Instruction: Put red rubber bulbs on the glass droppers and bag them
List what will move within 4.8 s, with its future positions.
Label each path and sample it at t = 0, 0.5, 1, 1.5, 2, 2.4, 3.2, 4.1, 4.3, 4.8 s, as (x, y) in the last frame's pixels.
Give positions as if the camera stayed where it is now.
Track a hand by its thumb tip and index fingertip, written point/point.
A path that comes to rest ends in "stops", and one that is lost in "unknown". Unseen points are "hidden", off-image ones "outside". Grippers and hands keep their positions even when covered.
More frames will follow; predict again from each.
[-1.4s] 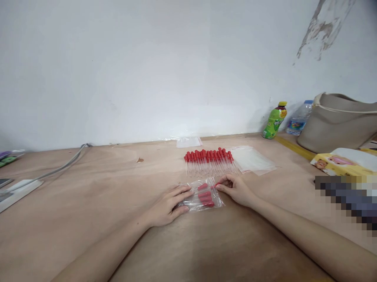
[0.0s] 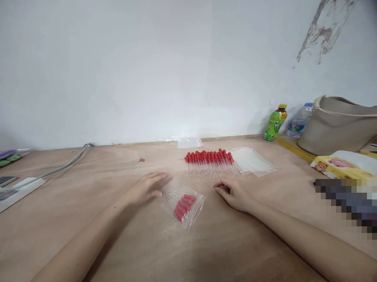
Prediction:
clear zip bag with several red-bulb droppers: (183, 204) (171, 190) (146, 169) stops
clear zip bag: (252, 161) (252, 161) (244, 158) (223, 144) (192, 202) (190, 202) (192, 200) (197, 198) (201, 196) (200, 196)
glass dropper with red bulb: hidden hidden hidden hidden hidden (207, 156) (221, 179) (208, 200) (208, 199) (204, 204)
left hand: (164, 190)/(170, 176) (174, 207)/(181, 192) (142, 178)/(148, 170) (166, 182)/(166, 164) (183, 210)/(194, 205) (190, 218)/(197, 203) (193, 213)/(201, 198) (201, 213)/(206, 193) (193, 212)/(200, 197) (191, 210)/(201, 200)
right hand: (219, 188)/(216, 188) (228, 176)/(225, 175) (248, 162)/(251, 163) (227, 158)/(223, 155) (206, 171)/(201, 171) (203, 152)/(204, 153) (227, 164)/(229, 166) (219, 203)/(220, 194) (220, 199)/(220, 194) (217, 192)/(224, 202)

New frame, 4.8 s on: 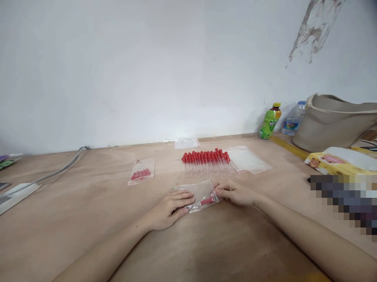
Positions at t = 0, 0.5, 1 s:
right hand: (214, 191)/(221, 202) (214, 192)/(212, 189) (216, 148)/(217, 148)

